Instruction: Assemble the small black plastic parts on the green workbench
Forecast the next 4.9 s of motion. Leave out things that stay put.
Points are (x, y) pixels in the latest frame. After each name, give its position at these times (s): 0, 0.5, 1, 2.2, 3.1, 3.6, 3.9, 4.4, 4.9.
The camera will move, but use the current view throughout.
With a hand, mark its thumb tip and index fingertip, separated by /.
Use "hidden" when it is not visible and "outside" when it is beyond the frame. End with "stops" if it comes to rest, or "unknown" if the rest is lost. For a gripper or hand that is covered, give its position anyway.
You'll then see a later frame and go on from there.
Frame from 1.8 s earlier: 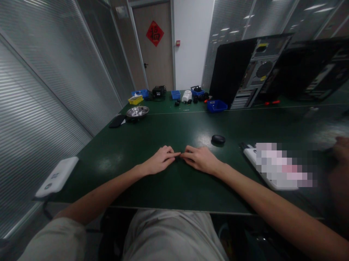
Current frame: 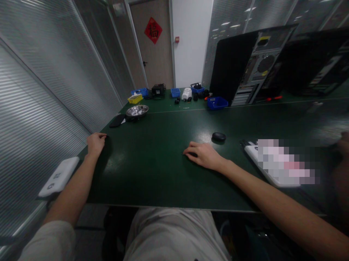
small black plastic part: (106, 136) (106, 137) (107, 137) (179, 155) (179, 157) (181, 155) (179, 156) (179, 157) (106, 136)
left hand: (105, 137)/(106, 135) (105, 137)/(106, 137) (107, 137)/(106, 139) (177, 158)/(179, 156) (178, 159)/(180, 157) (177, 159)/(184, 152) (177, 160)/(185, 152) (176, 159)/(182, 156) (107, 137)/(108, 135)

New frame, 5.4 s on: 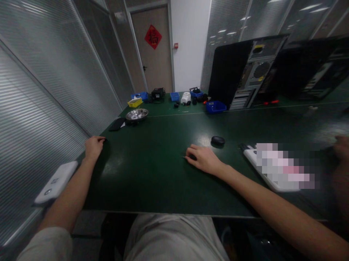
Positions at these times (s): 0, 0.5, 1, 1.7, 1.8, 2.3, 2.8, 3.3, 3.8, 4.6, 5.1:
small black plastic part: (105, 139) (105, 140) (120, 136) (179, 158) (180, 159) (179, 159) (181, 159) (180, 161) (183, 160) (108, 139) (107, 139)
thin metal-tipped tool: (185, 157) (185, 158) (185, 157) (183, 158) (183, 158) (182, 159) (183, 157) (184, 159) (191, 154) stops
left hand: (103, 140)/(105, 139) (104, 140)/(104, 139) (119, 137)/(118, 136) (177, 160)/(179, 157) (176, 160)/(179, 158) (178, 161)/(180, 159) (179, 162)/(182, 158) (178, 163)/(185, 158) (183, 163)/(186, 160) (107, 140)/(107, 139) (106, 140)/(107, 139)
right hand: (187, 158)/(189, 157) (188, 158)/(188, 158) (187, 159)/(189, 158) (185, 159)/(187, 159) (185, 159)/(186, 159) (183, 160)/(184, 160) (183, 159)/(183, 158) (186, 160)/(188, 159) (194, 155)/(197, 155) stops

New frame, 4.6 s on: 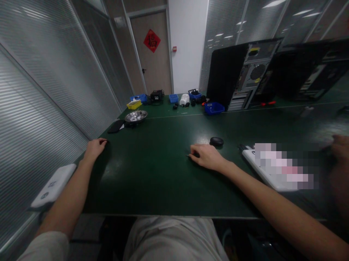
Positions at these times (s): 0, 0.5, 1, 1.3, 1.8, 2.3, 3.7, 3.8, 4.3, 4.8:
small black plastic part: (107, 141) (106, 141) (107, 142) (131, 137) (179, 162) (179, 161) (179, 159) (179, 160) (180, 165) (152, 145)
thin metal-tipped tool: (188, 155) (189, 155) (189, 155) (187, 154) (183, 160) (183, 160) (183, 157) (183, 157) (186, 155) (185, 155)
left hand: (106, 142)/(106, 141) (105, 142)/(106, 140) (105, 142)/(103, 142) (131, 137)/(130, 137) (177, 164)/(177, 160) (177, 163)/(179, 161) (176, 162)/(182, 157) (177, 163)/(183, 157) (179, 166)/(183, 163) (150, 147)/(154, 143)
right hand: (191, 157)/(194, 156) (191, 157)/(193, 156) (191, 157)/(194, 156) (189, 156)/(191, 155) (185, 161)/(187, 161) (186, 162)/(187, 162) (184, 159)/(186, 158) (185, 159)/(186, 158) (188, 157)/(190, 157) (187, 157)/(190, 157)

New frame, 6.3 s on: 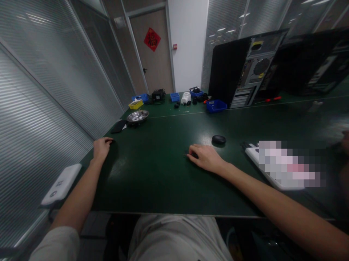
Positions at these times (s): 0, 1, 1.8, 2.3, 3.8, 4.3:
small black plastic part: (112, 141) (111, 141) (113, 141) (133, 137) (181, 159) (181, 158)
left hand: (111, 141)/(114, 140) (110, 141)/(114, 140) (111, 142)/(112, 141) (130, 138)/(132, 138) (178, 160)/(181, 157) (180, 161)/(184, 156)

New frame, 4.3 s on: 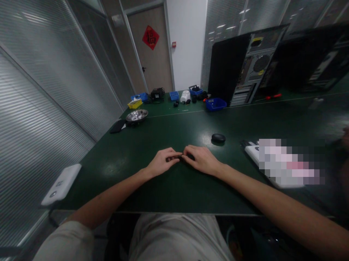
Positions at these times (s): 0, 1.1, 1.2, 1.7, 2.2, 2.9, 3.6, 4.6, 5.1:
small black plastic part: (181, 157) (180, 160) (181, 159) (115, 140) (112, 141) (112, 141) (180, 157) stops
left hand: (179, 160)/(183, 155) (178, 159)/(184, 159) (179, 160)/(184, 160) (115, 141)/(116, 139) (110, 142)/(111, 140) (110, 143)/(111, 142) (179, 161)/(180, 160) stops
right hand: (184, 157)/(185, 157) (189, 154)/(192, 154) (189, 154)/(192, 154) (189, 154)/(191, 154) (189, 154)/(192, 154) (189, 154)/(191, 153) (187, 157)/(189, 156) (185, 158)/(187, 158) (184, 159)/(186, 159)

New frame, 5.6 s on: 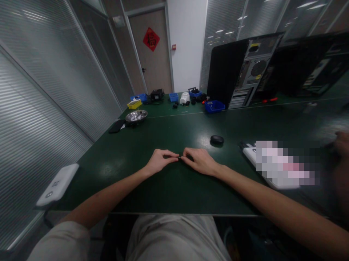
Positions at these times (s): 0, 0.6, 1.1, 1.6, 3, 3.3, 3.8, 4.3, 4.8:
small black plastic part: (180, 158) (179, 158) (180, 160) (180, 160) (182, 160) (154, 144) (107, 141) stops
left hand: (177, 160)/(180, 157) (178, 160)/(179, 156) (178, 162)/(180, 158) (179, 162)/(181, 158) (180, 163)/(186, 160) (151, 148)/(154, 144) (106, 143)/(106, 141) stops

